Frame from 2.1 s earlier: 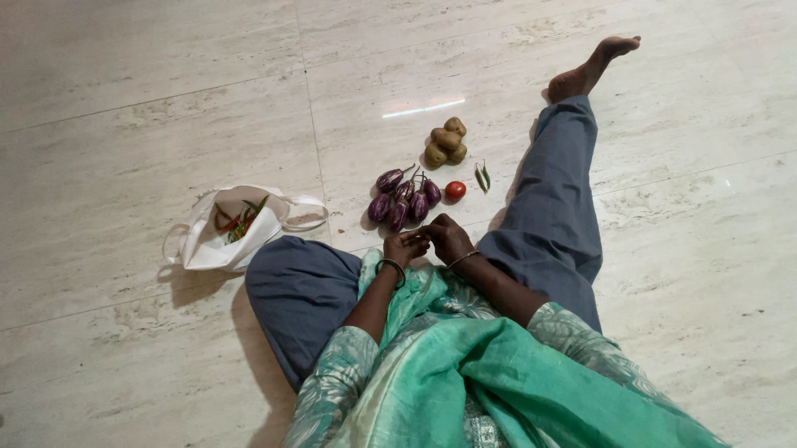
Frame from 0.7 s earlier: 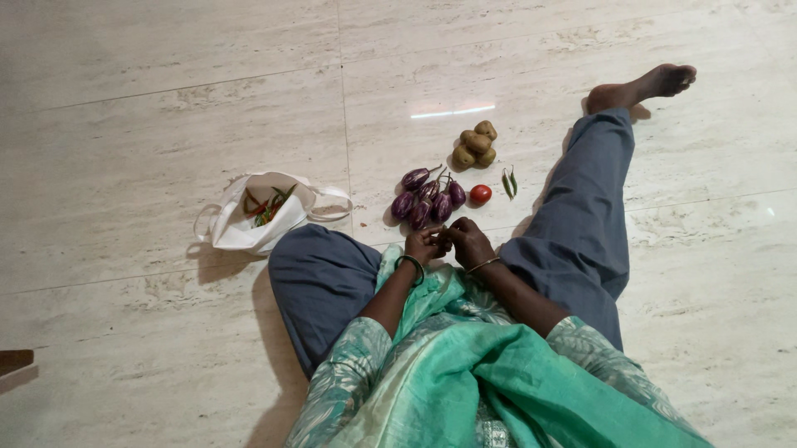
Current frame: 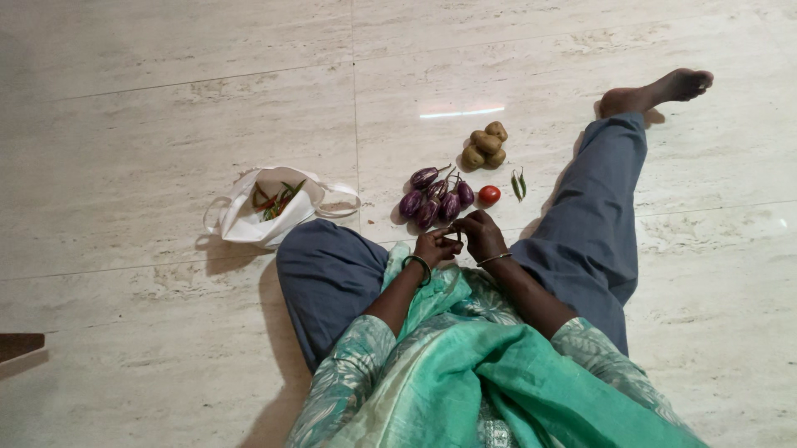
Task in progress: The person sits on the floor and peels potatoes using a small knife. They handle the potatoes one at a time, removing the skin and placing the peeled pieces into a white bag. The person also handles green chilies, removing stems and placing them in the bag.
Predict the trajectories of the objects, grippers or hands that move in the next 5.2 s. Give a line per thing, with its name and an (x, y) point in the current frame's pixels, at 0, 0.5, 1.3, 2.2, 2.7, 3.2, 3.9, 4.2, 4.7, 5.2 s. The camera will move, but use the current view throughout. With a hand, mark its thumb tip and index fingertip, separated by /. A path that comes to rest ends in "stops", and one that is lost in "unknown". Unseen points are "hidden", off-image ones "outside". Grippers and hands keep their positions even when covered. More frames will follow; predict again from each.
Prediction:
left hand: (459, 247)/(457, 231) (458, 244)/(455, 228) (456, 241)/(452, 224) (459, 243)/(455, 230) (458, 244)/(453, 227) (456, 240)/(453, 224) (450, 234)/(451, 222) (446, 232)/(449, 227) (455, 242)/(455, 233) (456, 241)/(454, 230)

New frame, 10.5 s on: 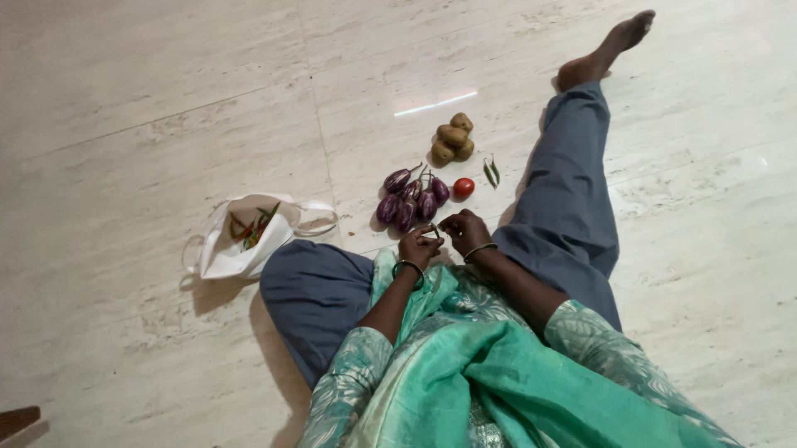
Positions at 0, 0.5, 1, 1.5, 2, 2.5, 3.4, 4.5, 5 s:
green chili: (435, 230) (449, 221) (493, 174) (489, 177) (485, 183) (469, 184) (480, 180) (489, 192) (491, 195)
left hand: (442, 241)/(435, 228) (448, 239)/(446, 221) (459, 266)/(457, 262) (471, 280)/(446, 287) (479, 262)/(484, 261) outside (313, 206)/(316, 201) (253, 241)/(254, 216) (259, 225)/(258, 224)
right hand: (446, 230)/(443, 225) (450, 220)/(455, 224) (494, 187)/(499, 184) (490, 179)/(494, 177) (491, 168)/(497, 168) (469, 183)/(477, 186) (477, 172)/(490, 177) (495, 193)/(496, 176) (493, 201)/(489, 187)

